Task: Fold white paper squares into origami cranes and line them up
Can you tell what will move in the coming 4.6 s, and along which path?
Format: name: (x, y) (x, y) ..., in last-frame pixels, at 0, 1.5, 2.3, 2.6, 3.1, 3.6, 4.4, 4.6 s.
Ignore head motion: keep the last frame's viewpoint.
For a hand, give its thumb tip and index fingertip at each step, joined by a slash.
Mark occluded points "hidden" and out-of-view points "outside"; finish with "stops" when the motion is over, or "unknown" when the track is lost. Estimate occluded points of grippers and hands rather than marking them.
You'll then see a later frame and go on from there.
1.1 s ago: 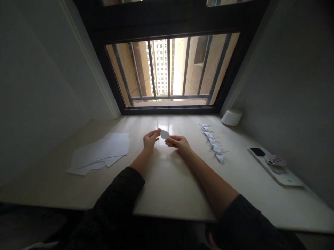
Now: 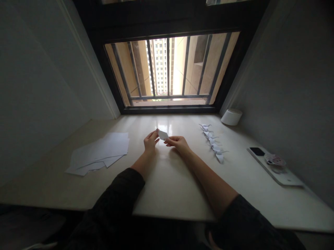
left hand: (158, 130)/(158, 131) (163, 131)/(164, 131) (164, 133)/(165, 132) (164, 132)/(165, 132) (162, 132)/(163, 133) (162, 132)/(163, 133) (164, 131)/(165, 128) (163, 131)/(163, 129)
right hand: (166, 140)/(165, 140) (167, 140)/(167, 134) (170, 137)/(170, 135) (166, 141)/(167, 135) (167, 139)/(166, 138) stops

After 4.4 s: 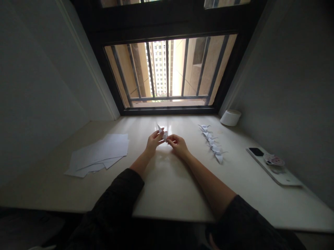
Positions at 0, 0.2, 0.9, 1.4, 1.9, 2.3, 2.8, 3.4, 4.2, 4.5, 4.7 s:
left hand: (164, 132)/(164, 129) (163, 132)/(163, 130) (165, 133)/(167, 132) (168, 137)/(170, 134) (171, 142)/(170, 133) (169, 140)/(168, 132) (169, 140)/(168, 131) (167, 137)/(163, 127) (166, 138)/(166, 131) stops
right hand: (167, 140)/(167, 141) (169, 139)/(168, 140) (171, 139)/(170, 137) (171, 139)/(169, 134) (171, 138)/(169, 136) (172, 138)/(169, 134) (172, 137)/(170, 134) (174, 136)/(171, 133) (168, 140)/(168, 133) stops

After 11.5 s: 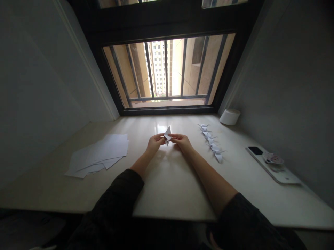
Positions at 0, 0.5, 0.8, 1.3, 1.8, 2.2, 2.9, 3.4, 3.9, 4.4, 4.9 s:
left hand: (167, 137)/(168, 134) (167, 137)/(167, 136) (165, 135)/(165, 134) (168, 138)/(168, 136) (167, 137)/(167, 138) (166, 136)/(167, 137) (165, 134)/(166, 136) (162, 133)/(164, 133) (159, 131)/(162, 133) (166, 136)/(166, 137) (161, 133)/(164, 134)
right hand: (170, 140)/(169, 135) (171, 137)/(170, 135) (171, 136)/(169, 136) (171, 136)/(171, 135) (169, 138)/(170, 134) (170, 136)/(168, 135) (166, 139)/(169, 145) (166, 141)/(170, 146) (164, 142)/(170, 147) (166, 140)/(171, 146) (165, 141)/(169, 147)

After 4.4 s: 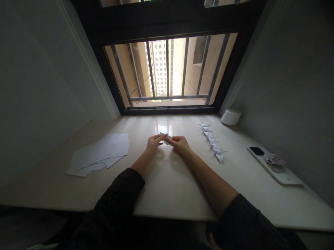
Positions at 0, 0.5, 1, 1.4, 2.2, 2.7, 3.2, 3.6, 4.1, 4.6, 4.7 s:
left hand: (167, 135)/(167, 136) (162, 132)/(165, 134) (163, 133)/(165, 134) (158, 130)/(160, 132) (157, 130)/(158, 131) (156, 129)/(158, 131) (158, 130)/(160, 133) (165, 133)/(166, 137) (167, 134)/(168, 135) (167, 135)/(166, 134) (167, 135)/(166, 132)
right hand: (167, 139)/(173, 146) (166, 140)/(170, 146) (166, 140)/(166, 144) (165, 140)/(165, 144) (164, 142)/(165, 147) (165, 141)/(166, 146) (166, 139)/(168, 139) (163, 143)/(166, 144) (170, 136)/(167, 132) stops

